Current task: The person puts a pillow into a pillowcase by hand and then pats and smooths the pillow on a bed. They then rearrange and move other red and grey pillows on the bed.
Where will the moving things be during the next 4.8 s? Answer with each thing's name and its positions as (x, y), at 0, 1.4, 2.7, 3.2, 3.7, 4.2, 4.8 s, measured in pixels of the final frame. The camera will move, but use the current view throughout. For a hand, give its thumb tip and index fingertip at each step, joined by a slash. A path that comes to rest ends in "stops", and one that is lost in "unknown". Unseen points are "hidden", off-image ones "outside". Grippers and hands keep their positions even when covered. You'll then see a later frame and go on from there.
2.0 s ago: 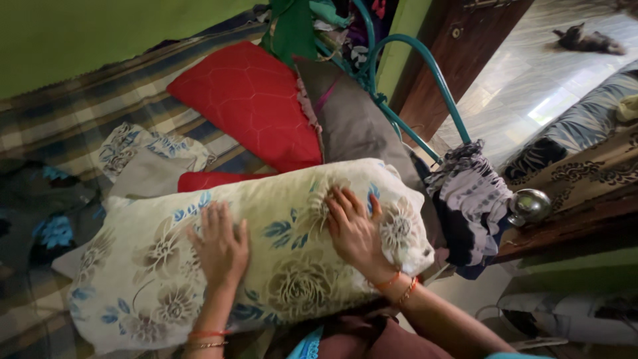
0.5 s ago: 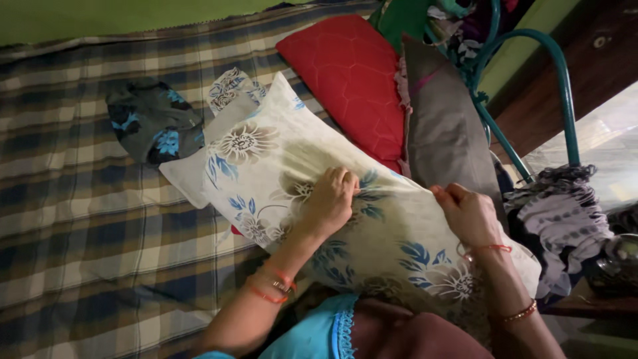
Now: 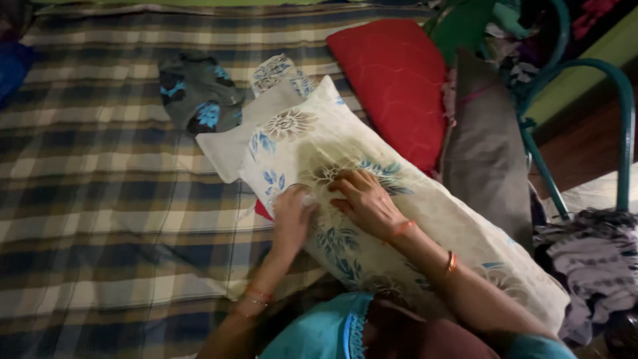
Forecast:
pillow in white floral pillowcase: (384, 224) (410, 195) (395, 185) (397, 191) (404, 196) (406, 199) (405, 202)
left hand: (314, 204)/(308, 191) (336, 188)/(334, 161) (370, 86)/(370, 97) (370, 94)/(372, 114) (341, 113)/(337, 131) (322, 125)/(322, 141) (309, 119)/(311, 126)
right hand: (336, 203)/(333, 185) (507, 160)/(504, 160) (388, 84)/(392, 89) (395, 84)/(397, 82) (385, 91)/(388, 86) (370, 92)/(368, 84) (357, 105)/(358, 96)

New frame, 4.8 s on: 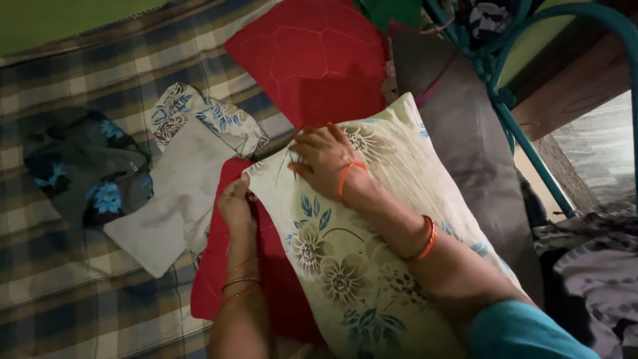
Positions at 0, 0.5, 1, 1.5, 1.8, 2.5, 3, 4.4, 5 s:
pillow in white floral pillowcase: (389, 264) (402, 272) (417, 296) (409, 285) (408, 292) (460, 299) (419, 249) (307, 216) (296, 239)
left hand: (244, 176)/(249, 184) (306, 272)/(315, 266) (334, 324)/(339, 311) (312, 318)/(309, 301) (335, 325)/(317, 292) (287, 210)/(281, 164) (374, 280)/(357, 238) (276, 181)/(245, 157) (286, 283)/(263, 248)
right hand: (291, 167)/(290, 149) (309, 149)/(306, 135) (361, 212)/(355, 183) (429, 192)/(449, 175) (486, 230)/(470, 234) (256, 288)/(232, 261) (483, 189)/(493, 192) (256, 287)/(249, 270) (300, 231)/(303, 204)

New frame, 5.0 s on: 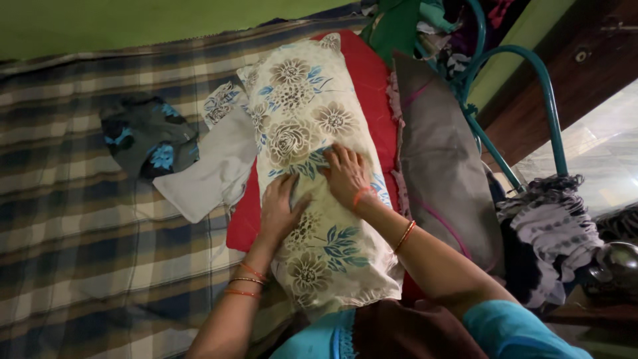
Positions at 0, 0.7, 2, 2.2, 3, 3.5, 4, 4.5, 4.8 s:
left hand: (307, 197)/(294, 175) (298, 203)/(289, 198) (323, 275)/(315, 268) (307, 273)/(307, 265) (305, 304)/(312, 276) (297, 284)/(309, 265) (321, 308)/(305, 272) (338, 325)/(307, 284) (344, 332)/(333, 306)
right hand: (320, 169)/(325, 150) (361, 162)/(378, 157) (344, 192)/(347, 179) (349, 193)/(349, 175) (331, 217)/(329, 192) (316, 260)/(300, 242) (350, 262)/(345, 235) (362, 299)/(364, 252) (347, 287)/(356, 248)

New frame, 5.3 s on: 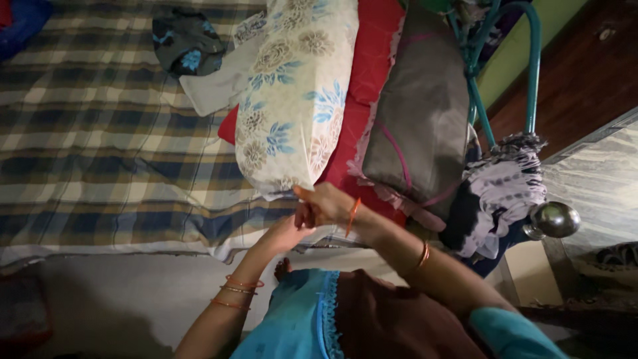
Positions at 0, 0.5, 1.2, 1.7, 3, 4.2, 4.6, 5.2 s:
pillow in white floral pillowcase: (299, 85) (299, 87) (290, 94) (285, 88) (305, 104) (393, 33) outside outside
left hand: (312, 229)/(306, 219) (314, 212)/(313, 212) (245, 204)/(244, 200) (228, 196)/(231, 194) (275, 220)/(257, 200) outside outside outside
right hand: (293, 186)/(305, 220) (299, 192)/(304, 220) (311, 208)/(327, 229) (311, 207)/(322, 226) (366, 152)/(370, 192) outside/(605, 87) (391, 37)/outside (288, 80)/(287, 59)

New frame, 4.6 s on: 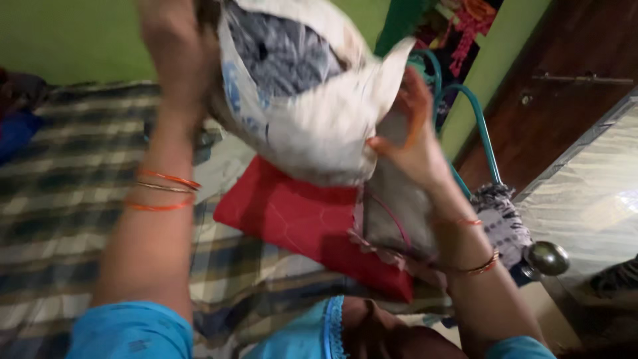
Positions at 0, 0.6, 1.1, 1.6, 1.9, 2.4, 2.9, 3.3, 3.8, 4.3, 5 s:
pillow in white floral pillowcase: (304, 95) (326, 85) (341, 105) (343, 118) (312, 99) (333, 111) (341, 116) (343, 121) (357, 143) (330, 184) (317, 177)
left hand: (204, 3)/outside outside (274, 11)/(279, 5) (303, 30)/(306, 22) (380, 114)/(397, 78) (359, 72)/(345, 58) (332, 80)/(337, 71) (356, 87)/(353, 80) (386, 120)/(384, 105) (349, 156)/(346, 149) (339, 142)/(330, 139)
right hand: (364, 137)/(411, 69) (296, 176)/(294, 162) (344, 166)/(356, 129) (394, 84)/(399, 91) (383, 67)/(387, 66) (398, 105)/(417, 89) (455, 127)/(458, 127) (433, 118)/(426, 92) (411, 146)/(464, 55) (380, 181)/(395, 136) (417, 170)/(423, 153)

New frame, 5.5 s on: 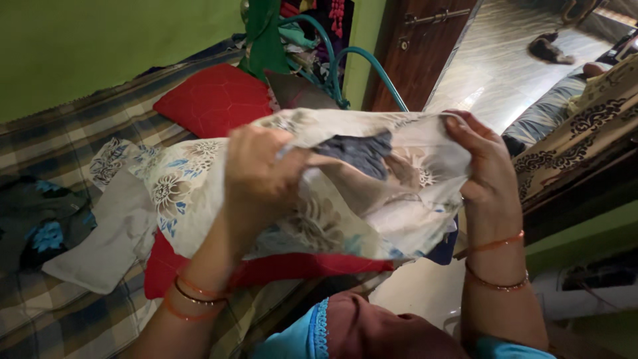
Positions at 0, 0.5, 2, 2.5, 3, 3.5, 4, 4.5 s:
pillow in white floral pillowcase: (294, 189) (291, 189) (283, 186) (288, 187) (305, 184) (306, 169) (292, 174) (280, 184)
left hand: (319, 158)/(306, 149) (339, 127)/(333, 127) (346, 101)/(336, 99) (366, 133)/(374, 128) (409, 132)/(391, 120) (397, 78)/(394, 80) (368, 112)/(370, 92) (387, 108)/(394, 100)
right hand: (449, 121)/(444, 112) (362, 138)/(354, 123) (395, 143)/(398, 140) (392, 147)/(391, 144) (393, 151)/(392, 147) (379, 142)/(378, 139) (366, 139)/(367, 126) (366, 129)/(361, 130)

